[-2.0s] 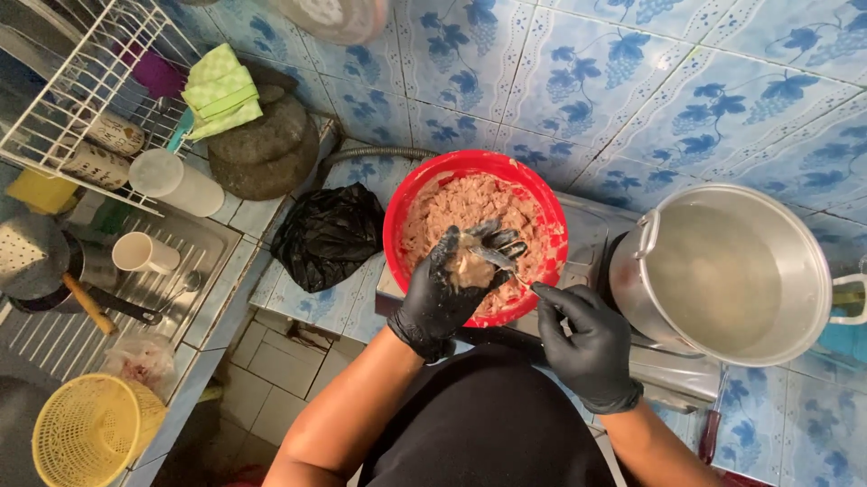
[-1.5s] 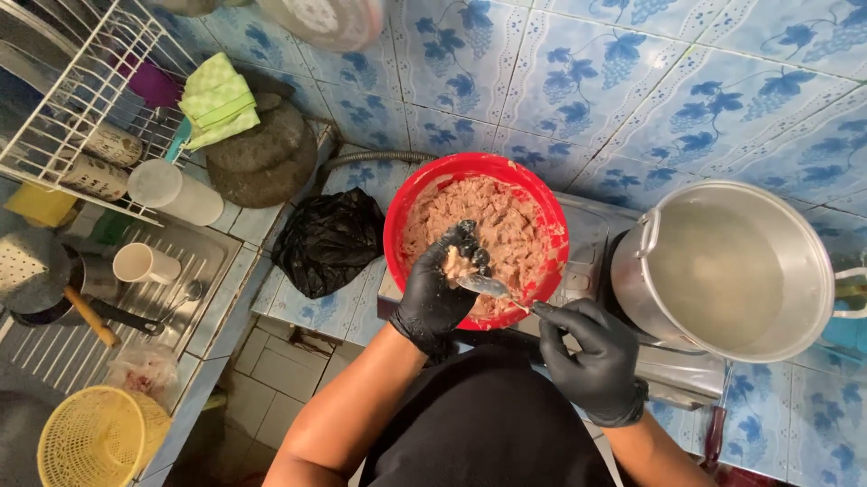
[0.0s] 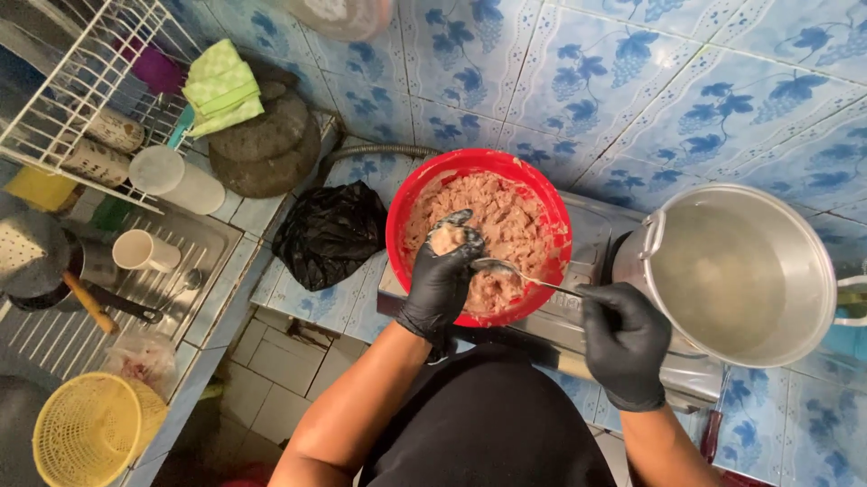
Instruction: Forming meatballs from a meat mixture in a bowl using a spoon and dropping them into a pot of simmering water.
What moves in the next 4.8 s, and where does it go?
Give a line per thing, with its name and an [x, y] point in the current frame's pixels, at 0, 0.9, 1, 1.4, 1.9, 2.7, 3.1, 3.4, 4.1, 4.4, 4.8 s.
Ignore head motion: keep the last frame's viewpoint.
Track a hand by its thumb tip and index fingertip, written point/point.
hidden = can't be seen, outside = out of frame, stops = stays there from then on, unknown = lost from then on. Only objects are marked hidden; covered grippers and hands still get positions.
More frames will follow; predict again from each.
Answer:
metal spoon: [530, 279] [506, 262] [499, 269] [530, 270] [537, 269] [531, 277] [510, 301] [530, 276] [518, 301] [527, 277] [540, 274]
raw meatball: [446, 239] [470, 266] [463, 267] [464, 267] [467, 272] [485, 277] [478, 286] [475, 287] [488, 270] [489, 268] [482, 271]
left hand: [488, 238]/[475, 223] [440, 226]/[483, 210] [419, 221]/[485, 201] [403, 225]/[487, 196] [404, 224]/[484, 193] [451, 226]/[512, 234] [417, 226]/[489, 202] [406, 221]/[477, 188] [417, 224]/[488, 201] [471, 230]/[520, 247] [471, 235]/[505, 234]
right hand: [590, 293]/[584, 286] [542, 301]/[527, 276] [533, 313]/[523, 281] [561, 316]/[549, 283] [562, 316]/[550, 284] [568, 311]/[555, 285] [546, 333]/[530, 309] [566, 320]/[553, 292] [549, 319]/[526, 300] [558, 312]/[545, 288] [578, 319]/[566, 295]

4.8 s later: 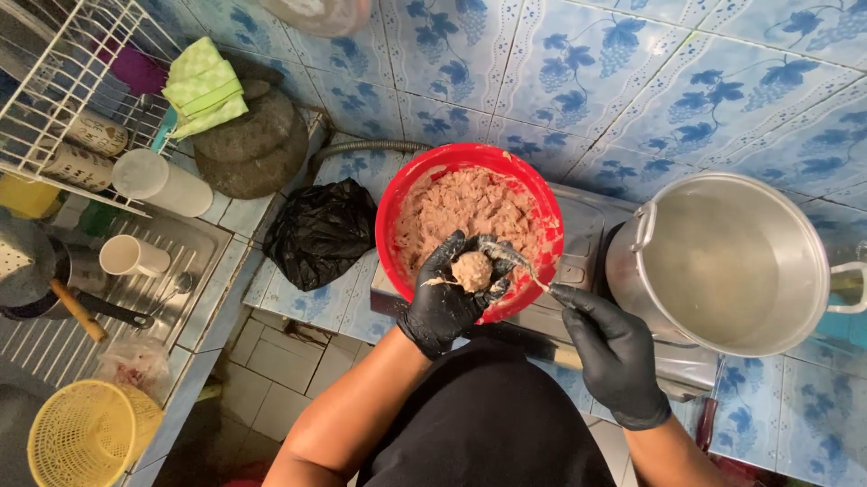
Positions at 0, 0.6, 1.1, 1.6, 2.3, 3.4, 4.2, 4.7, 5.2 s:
metal spoon: [530, 272] [506, 305] [531, 272] [580, 284] [493, 273] [589, 285] [591, 311] [593, 320] [588, 342]
raw meatball: [471, 271] [465, 277] [467, 271] [449, 264] [435, 261] [506, 282] [530, 292] [536, 311] [549, 323]
left hand: [459, 234]/[494, 232] [456, 235]/[485, 233] [439, 230]/[486, 222] [415, 220]/[469, 203] [411, 213]/[453, 207] [453, 228]/[533, 212] [480, 248]/[530, 211] [491, 268]/[534, 228] [500, 279]/[547, 245]
right hand: [569, 317]/[556, 293] [542, 333]/[527, 308] [559, 314]/[552, 290] [588, 325]/[590, 312] [516, 318]/[516, 295] [613, 320]/[606, 299] [636, 352]/[627, 333] [635, 359]/[623, 337] [642, 374]/[632, 360]

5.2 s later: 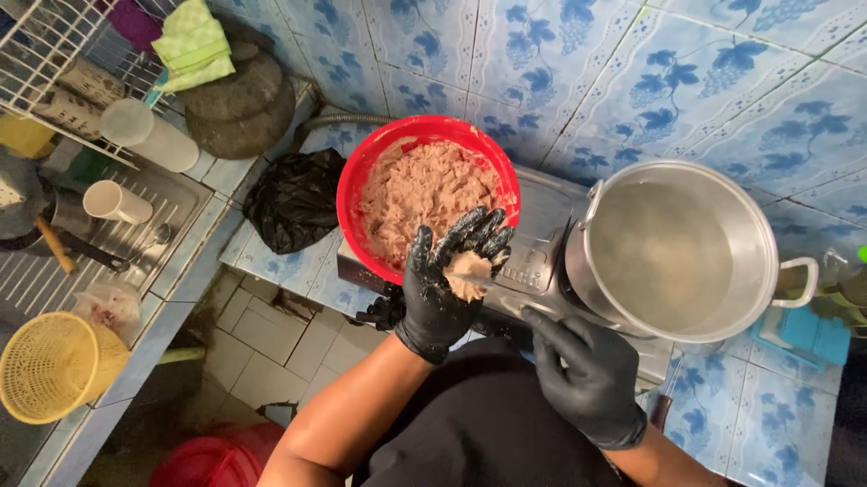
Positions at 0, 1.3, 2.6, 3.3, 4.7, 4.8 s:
metal spoon: [500, 294] [536, 310] [696, 234] [670, 252] [497, 257] [498, 255]
raw meatball: [467, 275] [501, 279] [674, 223] hidden hidden hidden
left hand: [422, 227]/[474, 200] [480, 239]/[491, 278] [438, 222]/[462, 223] [425, 226]/[430, 245] [435, 240]/[436, 228] [436, 229]/[436, 212]
right hand: [547, 328]/[536, 311] [556, 328]/[544, 309] [713, 250]/[703, 241] [700, 293]/[689, 274] [517, 280]/[509, 271] [519, 280]/[511, 269]

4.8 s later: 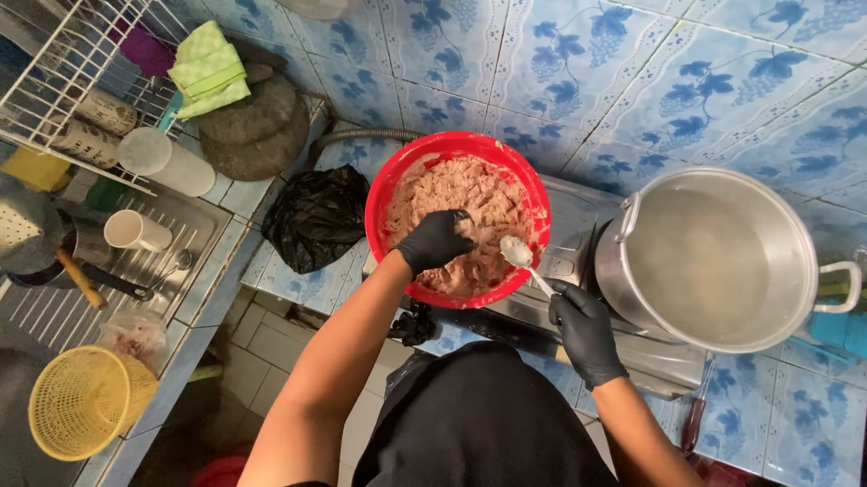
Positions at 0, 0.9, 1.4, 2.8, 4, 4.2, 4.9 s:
metal spoon: [534, 272] [535, 273] [524, 265] [470, 253] [459, 259] [474, 252] [474, 253]
raw meatball: [465, 227] [489, 243] [480, 231] [439, 223] [440, 240] [439, 230] [442, 222]
left hand: [469, 248]/[466, 230] [496, 243]/[497, 242] [465, 229]/[478, 219] [446, 220]/[443, 212] [432, 215]/[451, 209] [436, 201]/[455, 203] [445, 231]/[460, 209]
right hand: [557, 297]/[548, 285] [557, 299]/[547, 286] [547, 290]/[535, 276] [492, 293]/[483, 274] [481, 296]/[472, 276] [493, 294]/[484, 275] [506, 285]/[497, 271]

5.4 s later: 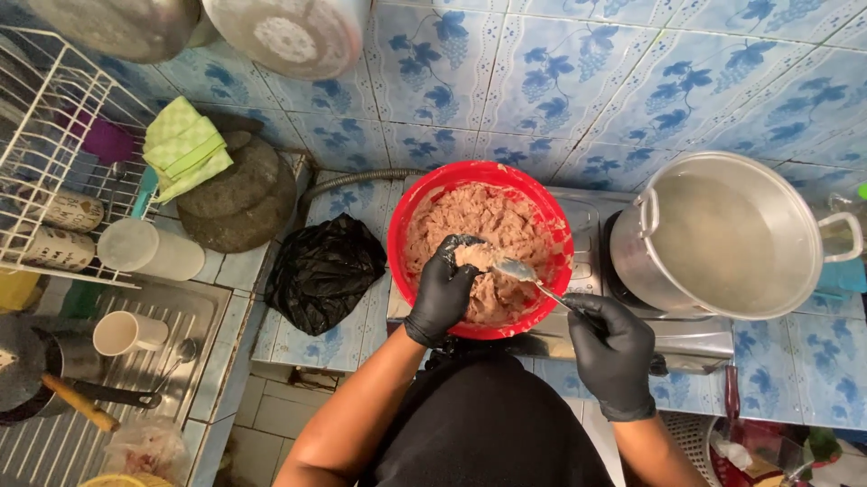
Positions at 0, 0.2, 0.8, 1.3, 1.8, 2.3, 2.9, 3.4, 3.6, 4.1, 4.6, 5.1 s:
metal spoon: [539, 285] [540, 286] [547, 292] [526, 296] [530, 294] [549, 269] [539, 274] [526, 271] [504, 295] [502, 305] [522, 290] [566, 263]
raw meatball: [475, 256] [476, 256] [488, 269] [484, 260] [483, 258] [475, 267] [476, 273] [477, 280] [470, 286] [468, 276] [485, 281] [465, 278]
left hand: [473, 263]/[483, 242] [477, 267]/[488, 243] [488, 278]/[502, 260] [471, 267]/[493, 242] [462, 252]/[489, 232] [457, 241]/[488, 234] [446, 233]/[489, 215] [445, 228]/[508, 221] [439, 228]/[502, 218] [430, 230]/[480, 211] [480, 241]/[515, 256] [470, 246]/[492, 251]
right hand: [576, 314]/[570, 300] [576, 317]/[569, 303] [587, 317]/[577, 305] [559, 324]/[550, 314] [568, 323]/[559, 313] [583, 311]/[578, 298] [565, 312]/[559, 296] [552, 316]/[544, 297] [540, 327]/[530, 309] [531, 327]/[515, 312] [553, 317]/[536, 294] [599, 297]/[581, 284]

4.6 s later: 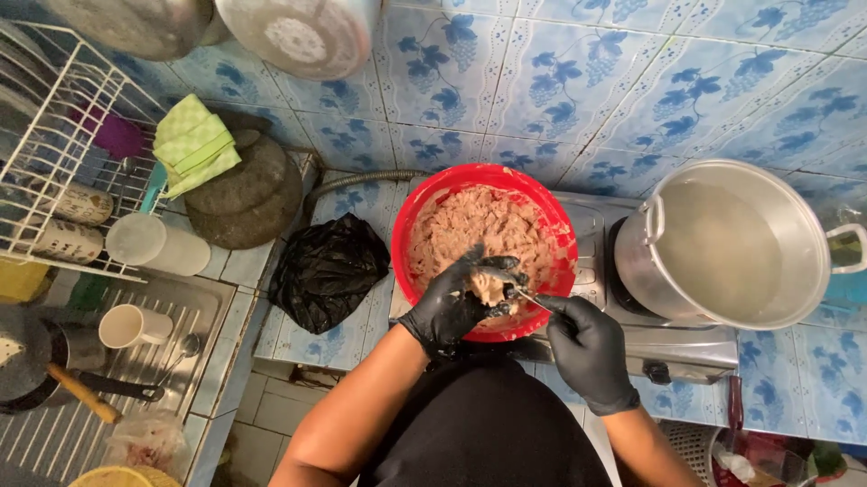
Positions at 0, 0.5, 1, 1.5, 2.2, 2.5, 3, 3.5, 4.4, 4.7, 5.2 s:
metal spoon: [524, 294] [569, 268] [519, 288] [532, 298] [521, 299] [519, 308] [534, 293] [539, 268] [499, 302] [510, 303] [520, 282]
raw meatball: [488, 284] [467, 281] [470, 273] [481, 268] [479, 270] [478, 271] [459, 249] [476, 268] [474, 265] [471, 275] [475, 276]
left hand: [484, 243]/[518, 260] [473, 249]/[495, 254] [472, 243]/[491, 254] [473, 248]/[497, 230] [468, 256]/[492, 246] [470, 259]/[480, 258] [466, 249]/[470, 220] [468, 289]/[486, 239] [450, 241]/[481, 222] [467, 240]/[487, 217] [448, 237]/[497, 223]
right hand: [555, 321]/[538, 298] [602, 303]/[584, 289] [554, 312]/[545, 303] [570, 323]/[560, 311] [554, 324]/[545, 312] [552, 335]/[542, 321] [564, 321]/[551, 309] [568, 294]/[559, 277] [531, 330]/[518, 311] [548, 326]/[537, 313] [545, 326]/[536, 295]

